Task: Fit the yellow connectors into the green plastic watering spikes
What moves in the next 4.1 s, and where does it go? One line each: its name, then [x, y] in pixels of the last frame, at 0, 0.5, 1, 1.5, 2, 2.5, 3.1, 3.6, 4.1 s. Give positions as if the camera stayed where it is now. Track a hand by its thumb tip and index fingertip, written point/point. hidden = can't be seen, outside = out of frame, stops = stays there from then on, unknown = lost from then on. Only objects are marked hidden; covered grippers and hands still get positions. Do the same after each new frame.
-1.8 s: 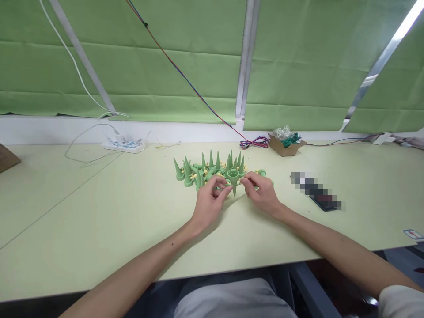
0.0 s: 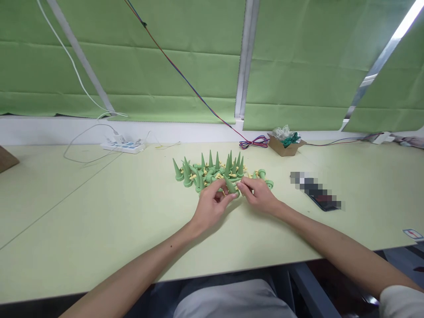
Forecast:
left hand: [237, 194]/[228, 196] [232, 188]/[229, 186] [228, 180]/[229, 200] [236, 188]/[229, 200] [236, 191]/[230, 191] [226, 178]/[238, 205] [229, 183]/[239, 207] [242, 199]/[236, 199] [238, 199]/[240, 193]
right hand: [238, 183]/[249, 193] [236, 185]/[245, 194] [240, 179]/[238, 186] [239, 182]/[243, 192] [241, 180]/[247, 192] [241, 184]/[243, 194] [242, 185]/[243, 195] [243, 184]/[251, 196] [242, 183]/[253, 195]

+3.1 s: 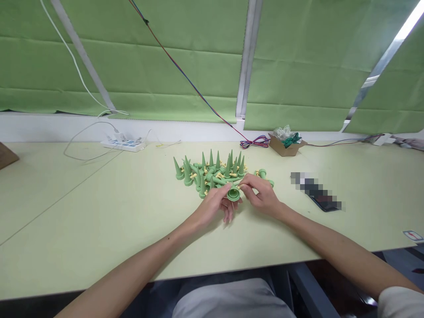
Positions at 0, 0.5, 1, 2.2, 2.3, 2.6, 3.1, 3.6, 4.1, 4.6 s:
green plastic watering spike: [233, 192] [233, 186] [235, 191] [236, 182] [237, 185] [237, 191] [233, 187] [234, 179] [231, 189] [231, 185]
yellow connector valve: [240, 186] [240, 184] [241, 185] [241, 178] [241, 180] [240, 184] [239, 184] [242, 180] [239, 184] [238, 185]
left hand: [231, 182]/[240, 206] [243, 198]/[237, 199] [239, 198]/[240, 192] [229, 182]/[229, 193] [229, 181]/[231, 197] [236, 185]/[233, 201] [240, 195]/[228, 197] [229, 180]/[230, 192] [229, 179]/[232, 200] [238, 189]/[232, 195]
right hand: [243, 184]/[243, 194] [244, 183]/[252, 196] [243, 183]/[253, 195] [244, 177]/[244, 186] [243, 178]/[242, 186] [241, 180]/[240, 187] [240, 182]/[249, 193] [243, 177]/[247, 188] [240, 183]/[239, 191] [239, 183]/[246, 193]

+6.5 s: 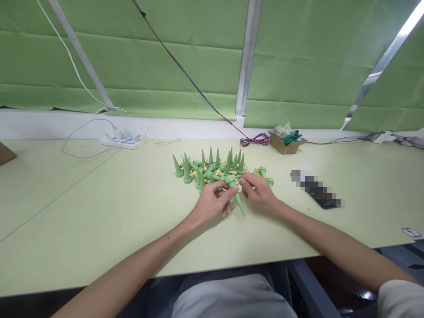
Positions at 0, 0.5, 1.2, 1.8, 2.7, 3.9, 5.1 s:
green plastic watering spike: [236, 193] [233, 183] [232, 187] [232, 183] [238, 182] [233, 186] [229, 192]
left hand: [240, 189]/[231, 199] [237, 189]/[233, 191] [232, 178]/[233, 196] [238, 188]/[231, 192] [231, 180]/[233, 199] [240, 192]/[234, 193] [233, 179]/[231, 176]
right hand: [241, 178]/[245, 191] [243, 181]/[248, 194] [240, 180]/[240, 189] [239, 180]/[247, 192] [244, 175]/[243, 184] [241, 179]/[248, 193] [232, 183]/[240, 193]

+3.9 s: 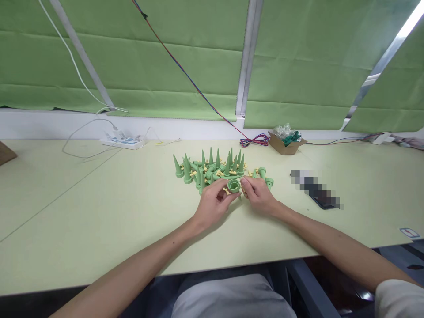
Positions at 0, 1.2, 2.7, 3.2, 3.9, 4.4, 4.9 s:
green plastic watering spike: [233, 186] [229, 191] [233, 197] [238, 199] [236, 203] [242, 206] [241, 207]
yellow connector valve: [241, 185] [235, 184] hidden hidden [236, 192] [241, 196] [241, 197]
left hand: [240, 192]/[234, 193] [233, 179]/[231, 176] [237, 184]/[239, 178] [237, 191]/[240, 182] [234, 195]/[241, 200] [239, 200]/[239, 207] [243, 206]/[242, 199]
right hand: [241, 179]/[248, 193] [232, 183]/[240, 193] [234, 183]/[241, 198] [233, 185]/[241, 198] [232, 181]/[240, 201] [237, 174]/[254, 187] [247, 172]/[249, 175]

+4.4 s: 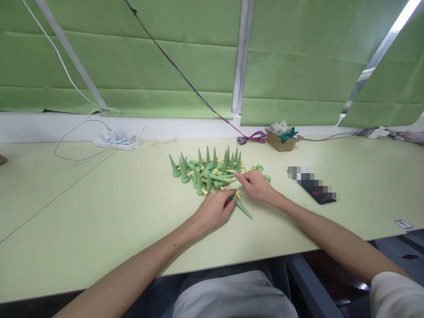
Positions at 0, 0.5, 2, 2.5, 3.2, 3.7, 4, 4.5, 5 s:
green plastic watering spike: [240, 204] [239, 206] [236, 204] [236, 204] [236, 205] [236, 205] [236, 204] [234, 209] [235, 196]
small yellow connector screw: hidden hidden hidden hidden [255, 168] [256, 165] [256, 159] [243, 164] [242, 167]
left hand: [236, 199]/[237, 206] [241, 204]/[240, 197] [238, 201]/[241, 201] [238, 202]/[241, 202] [237, 202]/[241, 203] [236, 201]/[240, 197] [239, 203]/[237, 189] [238, 204]/[234, 199] [235, 189]/[234, 191]
right hand: [234, 172]/[251, 185] [244, 171]/[246, 173] [257, 164]/[251, 165] [256, 167]/[254, 166] [256, 169]/[254, 169] [256, 166]/[254, 166] [256, 160]/[255, 159] [245, 165]/[239, 165] [241, 167]/[239, 168]

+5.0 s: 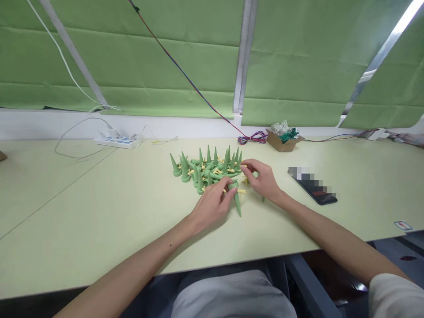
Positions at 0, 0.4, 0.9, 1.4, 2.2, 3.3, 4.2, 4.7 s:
green plastic watering spike: [236, 195] [226, 181] [224, 187] [224, 187] [224, 182] [227, 184] [225, 184] [224, 182]
yellow connector valve: [241, 191] [234, 180] [233, 180] [234, 180] [234, 179] [234, 183] [233, 183] [233, 180]
small yellow connector screw: [243, 166] [244, 166] [239, 175] [240, 179] [237, 178] [238, 182] [236, 180] [236, 178]
left hand: [235, 189]/[234, 190] [230, 180]/[224, 182] [228, 179]/[222, 177] [228, 180]/[224, 177] [233, 185]/[226, 172] [236, 189]/[230, 174] [236, 189]/[228, 174] [235, 186]/[226, 172]
right hand: [242, 166]/[240, 168] [245, 169]/[241, 172] [242, 177]/[239, 182] [237, 181]/[237, 182] [236, 184]/[234, 177] [240, 178]/[244, 190] [237, 180]/[242, 190] [237, 181]/[235, 178]

